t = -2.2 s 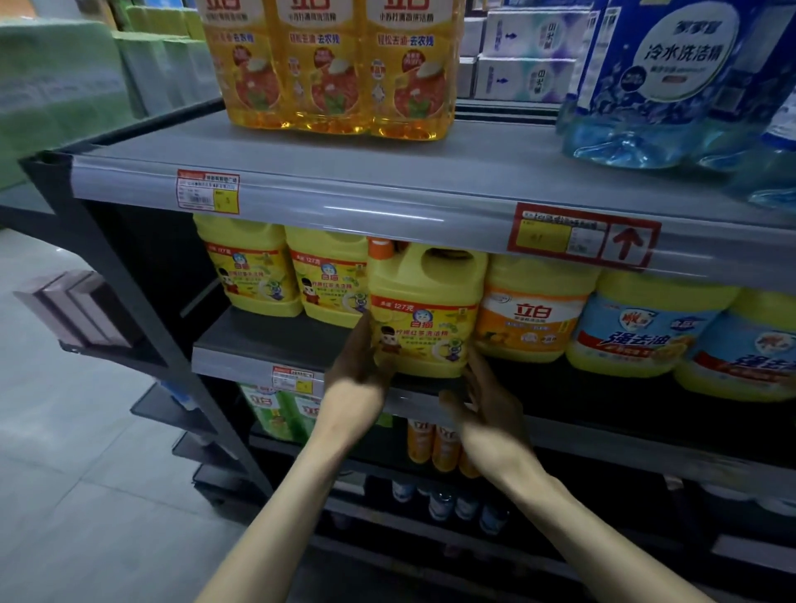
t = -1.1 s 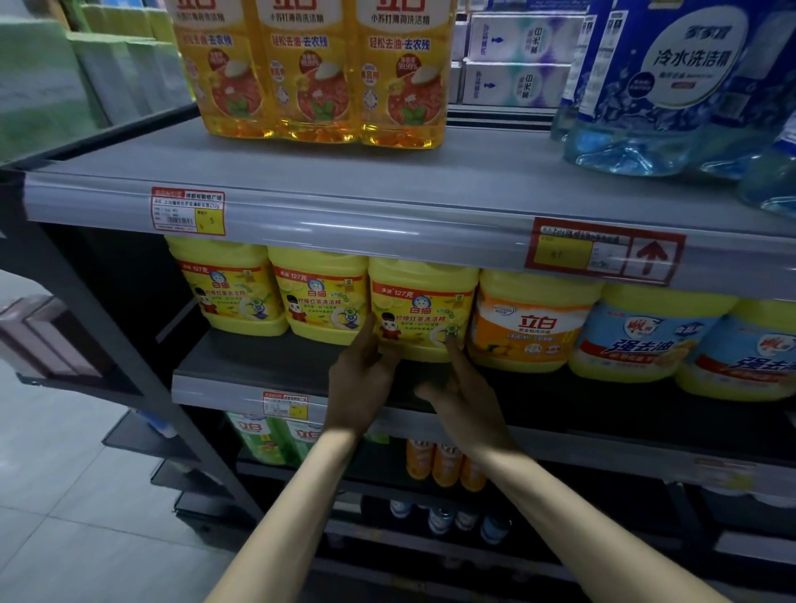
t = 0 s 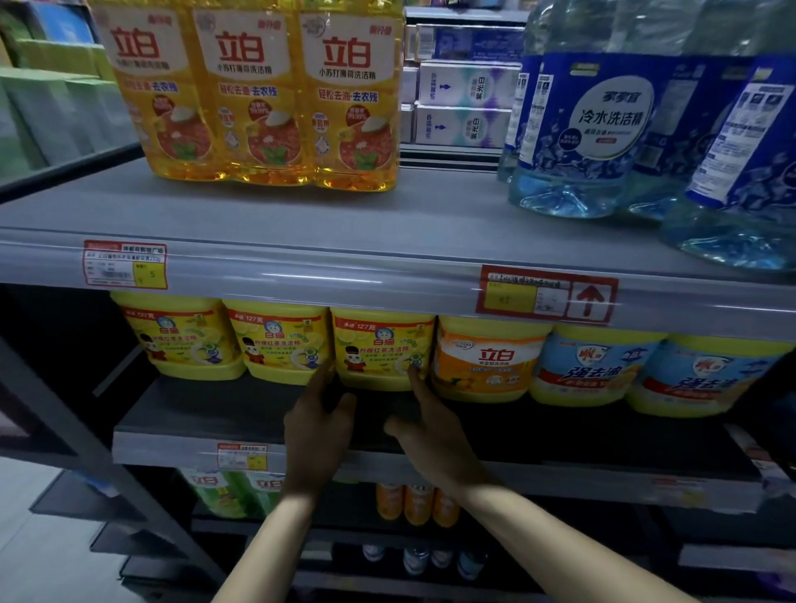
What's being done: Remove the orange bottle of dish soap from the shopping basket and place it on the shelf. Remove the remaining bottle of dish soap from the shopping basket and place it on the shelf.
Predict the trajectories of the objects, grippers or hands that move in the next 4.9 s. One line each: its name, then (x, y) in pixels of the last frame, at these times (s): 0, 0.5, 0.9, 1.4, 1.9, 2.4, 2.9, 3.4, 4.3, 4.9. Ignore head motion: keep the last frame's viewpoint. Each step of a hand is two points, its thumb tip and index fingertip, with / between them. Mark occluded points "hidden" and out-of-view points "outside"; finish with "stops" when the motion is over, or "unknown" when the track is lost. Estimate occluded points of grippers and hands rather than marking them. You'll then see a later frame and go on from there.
left hand: (347, 392)/(330, 354) (337, 374)/(275, 339) (344, 403)/(321, 363) (611, 526)/(584, 544) outside outside outside outside outside outside
right hand: (389, 420)/(409, 358) (390, 403)/(387, 365) (401, 421)/(403, 377) (665, 540)/(674, 544) outside outside outside outside outside outside

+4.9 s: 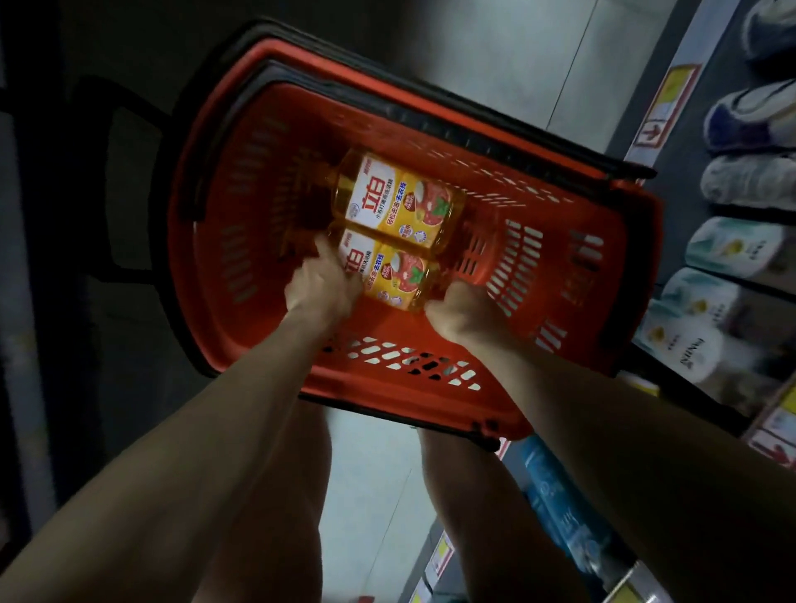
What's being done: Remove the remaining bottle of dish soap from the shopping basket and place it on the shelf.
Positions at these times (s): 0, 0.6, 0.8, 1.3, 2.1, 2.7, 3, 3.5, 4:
orange dish soap pump bottle: (383, 270) (379, 268) (384, 271) (406, 320) hidden hidden hidden hidden hidden
left hand: (359, 273)/(327, 251) (349, 257)/(341, 236) (363, 250)/(342, 229) (364, 299)/(320, 254) unknown
right hand: (428, 302)/(436, 309) (397, 285)/(406, 282) (406, 285)/(414, 280) (457, 345)/(476, 318) unknown

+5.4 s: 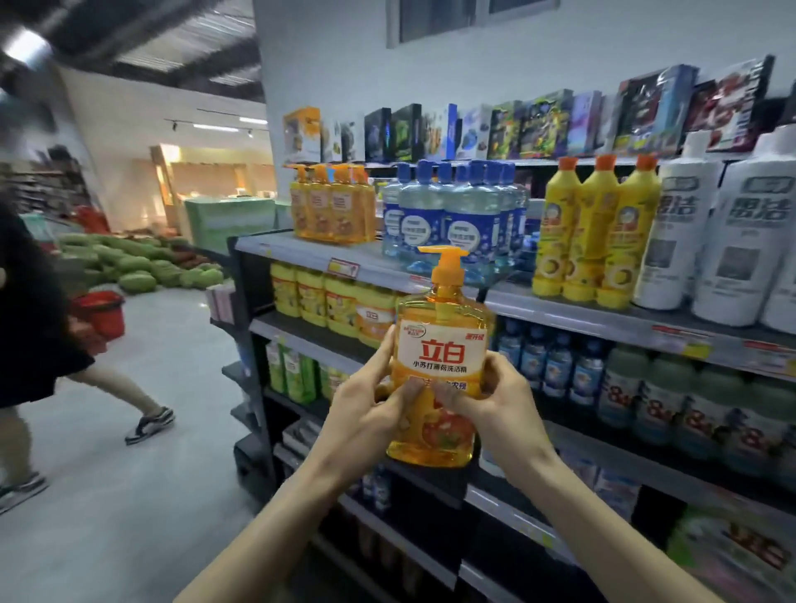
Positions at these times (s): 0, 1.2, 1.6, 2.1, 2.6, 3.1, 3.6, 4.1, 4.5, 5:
orange dish soap pump bottle: (439, 370) (290, 204) (272, 194) (274, 199) (274, 208) (272, 206) (279, 207) stops
left hand: (421, 376)/(394, 320) (283, 213)/(274, 186) (265, 204)/(257, 178) (269, 202)/(269, 182) (270, 205)/(268, 189) (275, 218)/(272, 198) (278, 218)/(277, 209) (280, 221)/(278, 211) (280, 222)/(279, 208) (279, 228)/(282, 219)
right hand: (432, 388)/(456, 356) (287, 218)/(308, 196) (270, 209)/(289, 189) (274, 209)/(291, 193) (271, 211)/(292, 199) (274, 222)/(286, 216) (280, 222)/(293, 216) (281, 223)/(293, 219) (287, 229)/(300, 223) (284, 230)/(301, 228)

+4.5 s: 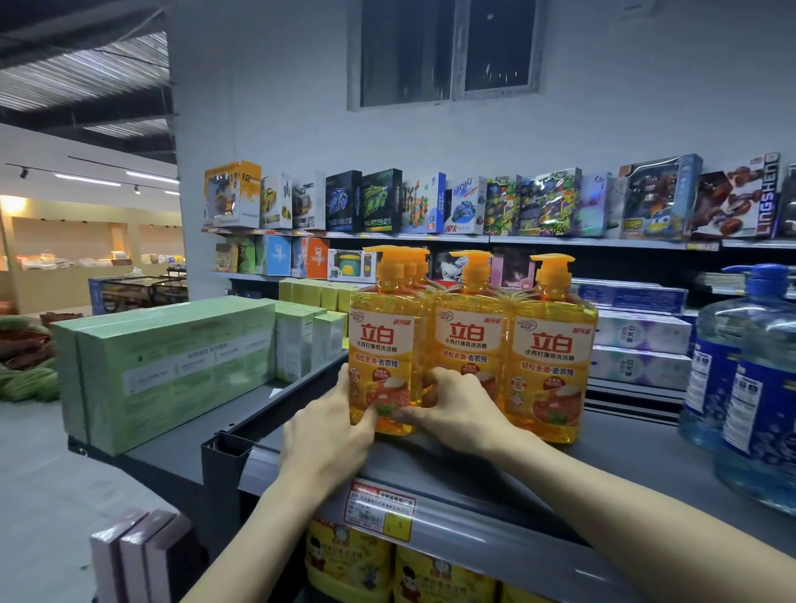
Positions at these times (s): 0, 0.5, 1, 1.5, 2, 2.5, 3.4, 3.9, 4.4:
left hand: (378, 392)/(361, 350) (373, 408)/(364, 375) (535, 494)/(499, 469) unknown
right hand: (390, 407)/(407, 380) (392, 414)/(418, 397) (599, 500)/(596, 487) unknown

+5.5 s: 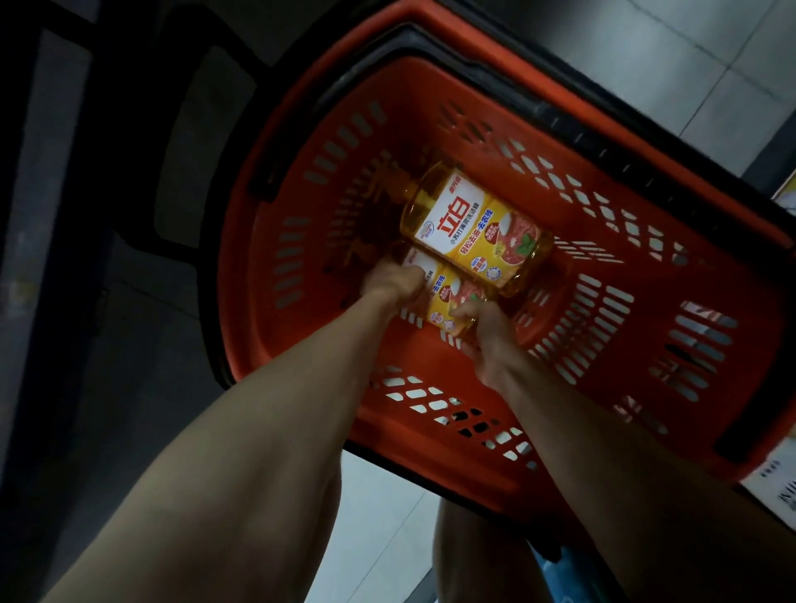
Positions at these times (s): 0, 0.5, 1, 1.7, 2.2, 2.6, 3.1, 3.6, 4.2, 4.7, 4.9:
orange dish soap pump bottle: (438, 291) (450, 319) (559, 401) hidden hidden hidden hidden hidden hidden hidden hidden
left hand: (419, 272)/(417, 280) (425, 290)/(411, 255) (466, 351)/(411, 213) unknown

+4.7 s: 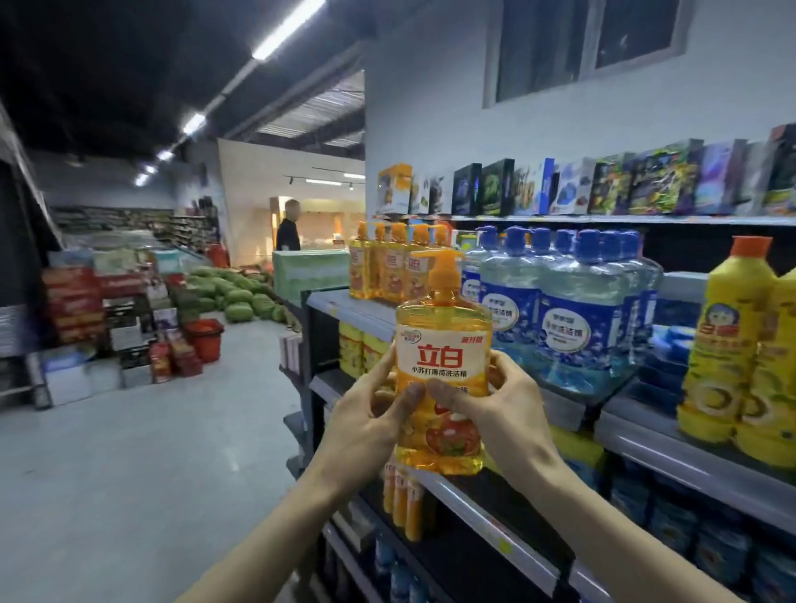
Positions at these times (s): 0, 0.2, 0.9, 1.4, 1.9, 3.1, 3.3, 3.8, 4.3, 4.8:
orange dish soap pump bottle: (443, 378) (397, 334) (346, 261) (368, 259) (368, 267) (358, 262) (355, 262) (350, 260) (349, 262) hidden
left hand: (423, 381)/(403, 335) (385, 335)/(377, 304) (345, 269)/(348, 248) (363, 260)/(364, 246) (367, 261)/(369, 252) (360, 290)/(367, 278) (359, 290)/(367, 276) (363, 293)/(368, 284) (424, 318)/(436, 309) (590, 527)/(601, 506)
right hand: (428, 388)/(457, 353) (385, 342)/(417, 320) (342, 274)/(374, 255) (363, 270)/(385, 254) (365, 269)/(390, 263) (376, 282)/(386, 283) (376, 282)/(386, 285) (372, 291)/(386, 291) (427, 322)/(447, 323) (615, 577)/(671, 602)

